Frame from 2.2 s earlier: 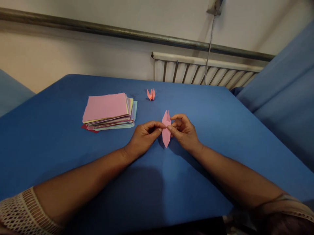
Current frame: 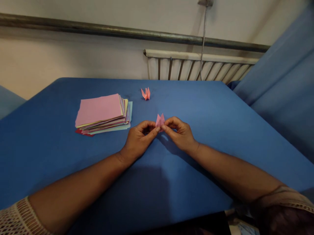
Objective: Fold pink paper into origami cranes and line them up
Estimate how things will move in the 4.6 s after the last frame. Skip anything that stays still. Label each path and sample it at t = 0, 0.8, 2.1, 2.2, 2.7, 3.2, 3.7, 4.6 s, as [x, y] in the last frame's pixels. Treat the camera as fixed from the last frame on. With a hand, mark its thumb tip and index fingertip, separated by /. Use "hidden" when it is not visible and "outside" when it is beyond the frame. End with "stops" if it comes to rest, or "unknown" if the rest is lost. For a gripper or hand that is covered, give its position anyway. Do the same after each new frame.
left hand: [162, 129]/[158, 128] [159, 126]/[158, 125] [166, 133]/[160, 132] [165, 131]/[160, 132] [165, 132]/[159, 131] [164, 129]/[158, 128] [163, 129]/[157, 130] [148, 115]/[154, 124]

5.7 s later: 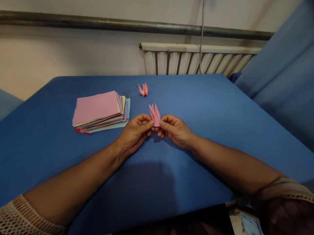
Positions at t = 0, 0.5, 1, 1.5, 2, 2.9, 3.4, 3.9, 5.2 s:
left hand: [157, 123]/[152, 123] [157, 124]/[153, 124] [157, 125]/[155, 126] [161, 125]/[156, 124] [159, 123]/[154, 124] [159, 122]/[154, 124] [159, 126]/[156, 123] [162, 130]/[154, 121] [162, 127]/[156, 124]

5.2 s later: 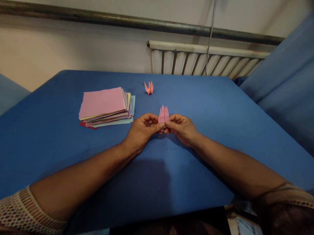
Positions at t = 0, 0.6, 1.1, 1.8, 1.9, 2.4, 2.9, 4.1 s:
light pink folded paper crane: [164, 116] [163, 116] [162, 120] [164, 117] [163, 118] [160, 116] [160, 119] [162, 125]
left hand: [167, 125]/[161, 122] [168, 127]/[160, 125] [166, 124]/[161, 123] [167, 127]/[160, 125] [166, 127]/[159, 126] [163, 122]/[155, 124] [163, 121]/[158, 123] [170, 127]/[165, 128]
right hand: [165, 123]/[167, 125] [164, 121]/[167, 123] [161, 125]/[167, 129] [160, 124]/[166, 128] [160, 124]/[164, 128] [160, 124]/[163, 127] [160, 128]/[165, 130] [166, 120]/[168, 122]

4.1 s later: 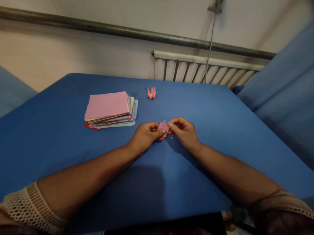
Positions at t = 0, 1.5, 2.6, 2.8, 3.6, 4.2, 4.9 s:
light pink folded paper crane: [163, 129] [159, 126] [160, 125] [158, 123] [162, 128] [162, 130] [162, 133]
left hand: [171, 131]/[166, 131] [167, 126]/[163, 129] [166, 127]/[164, 126] [165, 126]/[164, 122] [167, 127]/[167, 129] [167, 128]/[168, 131] [167, 132]/[168, 135]
right hand: [168, 124]/[170, 126] [159, 132]/[164, 133] [162, 131]/[167, 136] [166, 126]/[170, 131] [166, 126]/[167, 125] [167, 128]/[166, 124] [168, 123]/[167, 129]

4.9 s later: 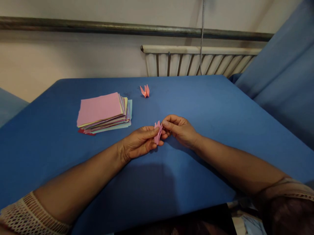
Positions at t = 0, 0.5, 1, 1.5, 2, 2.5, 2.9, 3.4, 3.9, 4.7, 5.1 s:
light pink folded paper crane: [158, 133] [158, 129] [158, 125] [157, 125] [160, 125] [159, 125] [158, 126] [160, 129] stops
left hand: [163, 131]/[165, 133] [164, 127]/[165, 129] [164, 126]/[164, 128] [164, 125]/[162, 127] [164, 128]/[165, 124] [163, 127]/[162, 122] [163, 127]/[162, 123] [165, 132]/[164, 125] stops
right hand: [163, 122]/[163, 127] [163, 124]/[165, 125] [163, 122]/[166, 123] [162, 124]/[164, 121] [163, 122]/[166, 122] [163, 123]/[165, 122] [160, 128]/[162, 123] [157, 133]/[162, 125] [160, 127]/[164, 125] [162, 128]/[167, 126] [163, 131]/[164, 124]

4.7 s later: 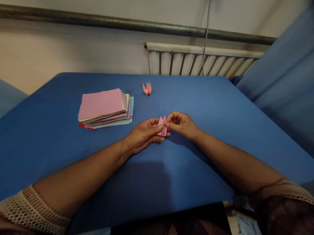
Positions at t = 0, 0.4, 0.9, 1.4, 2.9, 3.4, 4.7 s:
left hand: [166, 128]/[166, 122] [168, 131]/[165, 124] [168, 130]/[166, 127] [169, 130]/[167, 130] [170, 135]/[169, 132] [169, 133]/[165, 131] [167, 136]/[167, 133]

